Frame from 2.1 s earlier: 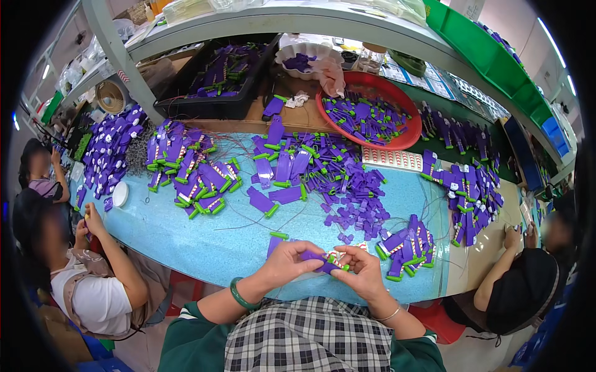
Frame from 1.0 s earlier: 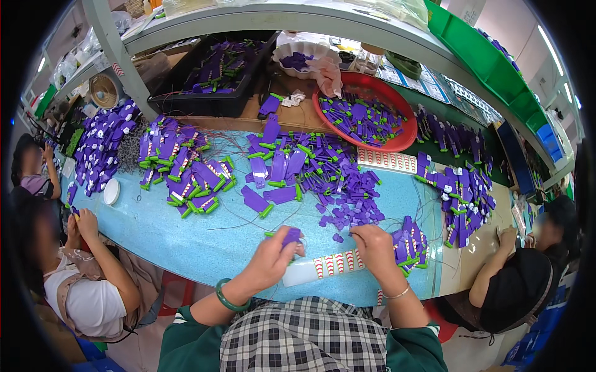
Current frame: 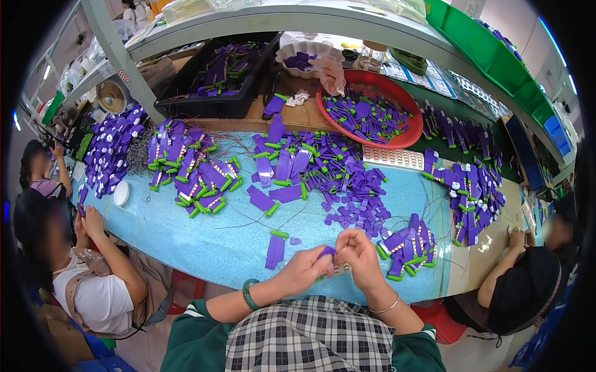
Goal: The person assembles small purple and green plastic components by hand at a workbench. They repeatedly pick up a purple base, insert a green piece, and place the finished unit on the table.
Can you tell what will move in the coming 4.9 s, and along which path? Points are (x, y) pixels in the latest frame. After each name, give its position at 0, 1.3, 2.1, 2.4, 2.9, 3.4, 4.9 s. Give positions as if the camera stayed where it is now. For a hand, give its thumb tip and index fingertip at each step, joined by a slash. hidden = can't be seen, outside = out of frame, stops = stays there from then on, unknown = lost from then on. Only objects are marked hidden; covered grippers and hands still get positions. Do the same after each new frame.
purple and green plastic unit: (327, 254) (425, 219) stops
purple and green plastic unit: (276, 250) (268, 256) (305, 255) (302, 245) (314, 243) (314, 245) (331, 257)
strip of red-and-white stickers: hidden (316, 265) (317, 267) (332, 262) stops
red-and-white striped sticker: hidden (323, 264) (323, 263) (324, 249) (328, 249) (329, 253) hidden
left hand: (331, 260)/(334, 264) (261, 255)/(270, 247) (317, 266)/(317, 262) (319, 256)/(321, 256) (318, 255)/(326, 234) (324, 262)/(330, 241) (320, 270)/(320, 272)
right hand: (333, 252)/(336, 238) (328, 266)/(326, 253) (325, 263)/(327, 259) (328, 252)/(332, 246) (326, 254)/(331, 251) (326, 257)/(333, 255) (335, 252)/(332, 252)

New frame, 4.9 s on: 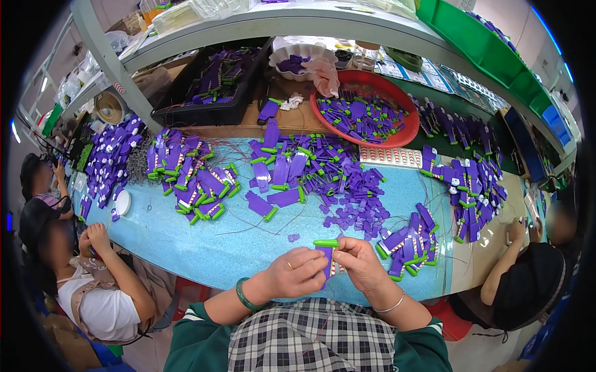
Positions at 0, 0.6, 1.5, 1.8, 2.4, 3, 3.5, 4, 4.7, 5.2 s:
purple and green plastic unit: (325, 261) (328, 274) (356, 244) (334, 246) (330, 262) (310, 263) (232, 220) (311, 246) (329, 267) (390, 237)
red-and-white striped sticker: hidden (335, 266) (366, 245) (344, 246) (333, 257) (321, 268) (245, 223) hidden hidden hidden
small green-tipped insert: hidden hidden hidden (313, 237) (313, 252) (323, 276) hidden hidden hidden hidden
small purple cap: hidden hidden hidden hidden hidden hidden hidden (341, 250) (332, 260) hidden
left hand: (319, 273)/(319, 275) (318, 278)/(321, 278) (329, 200)/(330, 192) (316, 243)/(318, 234) (313, 257)/(317, 249) (323, 269)/(323, 261) (239, 214)/(241, 210) (315, 248)/(318, 249) (337, 268)/(336, 270) (288, 205)/(284, 194)
right hand: (333, 254)/(331, 254) (337, 283)/(337, 297) (357, 253)/(355, 234) (341, 256)/(339, 235) (345, 271)/(333, 254) (335, 269)/(328, 251) (346, 240)/(350, 239) (344, 246)/(343, 244) (333, 261)/(338, 259) (387, 242)/(391, 231)

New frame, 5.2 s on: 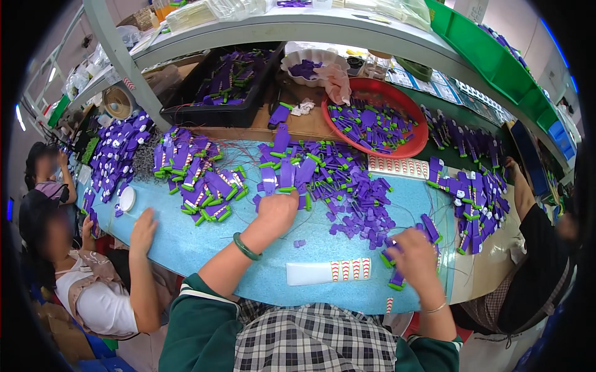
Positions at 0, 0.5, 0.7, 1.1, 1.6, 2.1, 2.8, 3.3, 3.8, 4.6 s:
purple and green plastic unit: (298, 201) (308, 246) (311, 261) (314, 256) (312, 253) (322, 251) (324, 254) (328, 270) (332, 265) (335, 281)
strip of red-and-white stickers: (328, 272) (324, 272) (326, 272) (330, 273) (292, 261) stops
red-and-white striped sticker: (335, 272) (335, 272) (335, 272) (333, 271) (334, 253) (335, 257) (336, 260) (332, 275) (335, 273) (340, 271)
left hand: (294, 211)/(291, 199) (282, 238)/(305, 238) (311, 251)/(313, 261) (317, 253)/(325, 254) (329, 260)/(327, 263) (325, 261)/(332, 242) (332, 269)/(337, 252) (327, 260)/(338, 275) (331, 275)/(330, 270) (323, 284)/(327, 284)
right hand: (391, 252)/(396, 241) (337, 270)/(338, 263) (336, 269)/(335, 264) (338, 267)/(340, 264) (348, 258)/(352, 251) (332, 264)/(338, 263) (333, 267)/(341, 267) (324, 278)/(332, 255) (354, 252)/(338, 246) (333, 279)/(329, 293)

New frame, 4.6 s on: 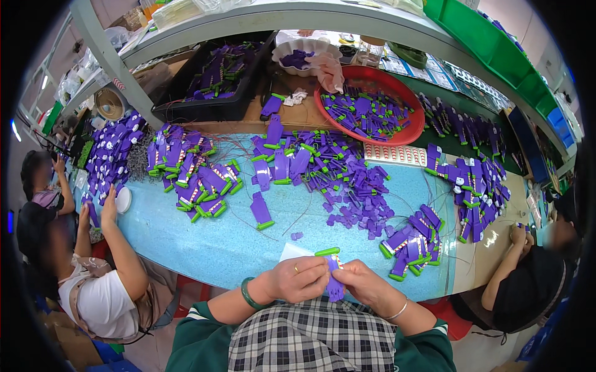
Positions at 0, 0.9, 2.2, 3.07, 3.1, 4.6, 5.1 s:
purple and green plastic unit: (332, 274) (354, 256) (342, 253) (312, 267) (311, 264) (328, 268) (394, 238)
red-and-white striped sticker: (339, 263) (363, 257) (355, 253) hidden hidden hidden hidden
left hand: (322, 277)/(325, 277) (353, 257)/(350, 254) (324, 253)/(324, 245) (315, 273)/(316, 265) (312, 273)/(313, 265) (335, 270)/(333, 272) (263, 213)/(256, 202)
right hand: (332, 271)/(328, 286) (347, 269)/(348, 254) (347, 265)/(349, 245) (328, 269)/(324, 262) (327, 267)/(323, 262) (329, 263)/(334, 261) (380, 262)/(388, 249)

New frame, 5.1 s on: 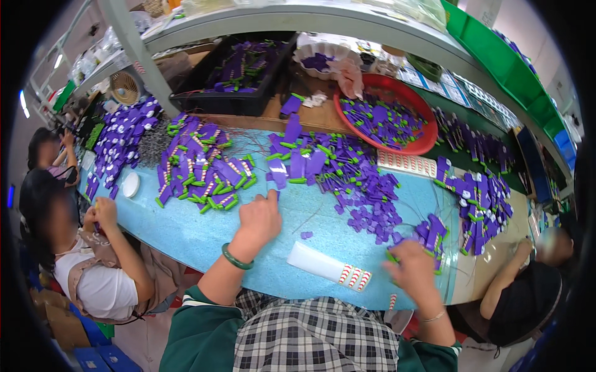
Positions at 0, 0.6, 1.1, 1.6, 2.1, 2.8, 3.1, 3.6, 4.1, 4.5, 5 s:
purple and green plastic unit: (273, 197) (322, 254) (317, 250) (324, 246) (324, 248) (331, 269) (338, 275) (337, 265) (342, 274) (385, 241) (395, 242)
strip of red-and-white stickers: (328, 267) (330, 271) (292, 258) stops
red-and-white striped sticker: (346, 274) (335, 272) (334, 251) (337, 251) (337, 254) (331, 268) (333, 275) (340, 271) (348, 266) (374, 257) (400, 245)
left hand: (273, 211)/(268, 199) (325, 261)/(329, 253) (329, 262)/(331, 263) (326, 257)/(335, 239) (332, 266)/(338, 246) (334, 255)/(336, 278) (346, 268)/(337, 288) (325, 270)/(326, 274) (328, 274)/(331, 275) (371, 246)/(371, 240) (365, 221)/(370, 212)
right hand: (385, 266)/(394, 255) (340, 271)/(339, 265) (341, 258)/(345, 249) (333, 260)/(338, 257) (334, 262)/(340, 261) (324, 273)/(330, 250) (343, 263)/(330, 262) (340, 253)/(339, 258) (343, 279)/(343, 295) (376, 252)/(380, 244) (385, 254)/(396, 234)

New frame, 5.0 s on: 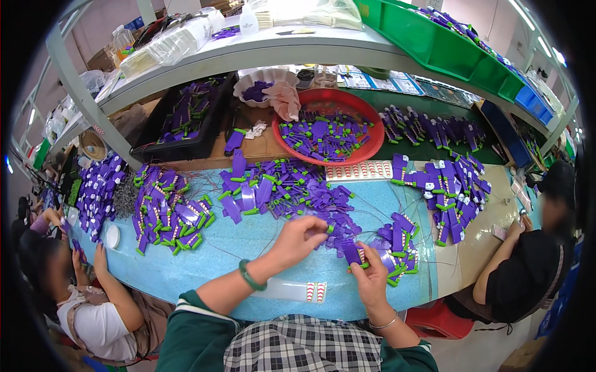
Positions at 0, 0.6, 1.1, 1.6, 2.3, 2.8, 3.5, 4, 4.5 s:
purple and green plastic unit: (352, 254) (303, 280) (293, 290) (223, 256) (297, 277) (304, 283) hidden hidden hidden
purple and green plastic unit: (264, 191) (264, 191) (264, 191) (264, 191) (264, 191) (264, 191) (263, 188) (280, 271) (293, 280)
strip of red-and-white stickers: (290, 290) (290, 290) (290, 290) (290, 290) (290, 290) (290, 290) (276, 288) (284, 296) (274, 293)
red-and-white striped sticker: (361, 255) (311, 277) (276, 269) (235, 258) hidden hidden hidden hidden hidden
small green-tipped insert: (330, 230) (328, 282) hidden hidden hidden hidden hidden hidden hidden
left hand: (323, 238)/(325, 228) (315, 285)/(317, 279) (296, 298)/(293, 293) (227, 252)/(230, 246) (304, 284)/(302, 277) (313, 285)/(313, 288) (266, 190)/(259, 183) (282, 279)/(278, 260) (303, 289)/(304, 286)
right hand: (350, 266)/(356, 244) (319, 291)/(315, 264) (304, 291)/(308, 287) (315, 234)/(317, 229) (304, 274)/(308, 273) (307, 275)/(312, 276) (319, 292)/(320, 281) (310, 288)/(309, 283) (314, 284)/(314, 279)

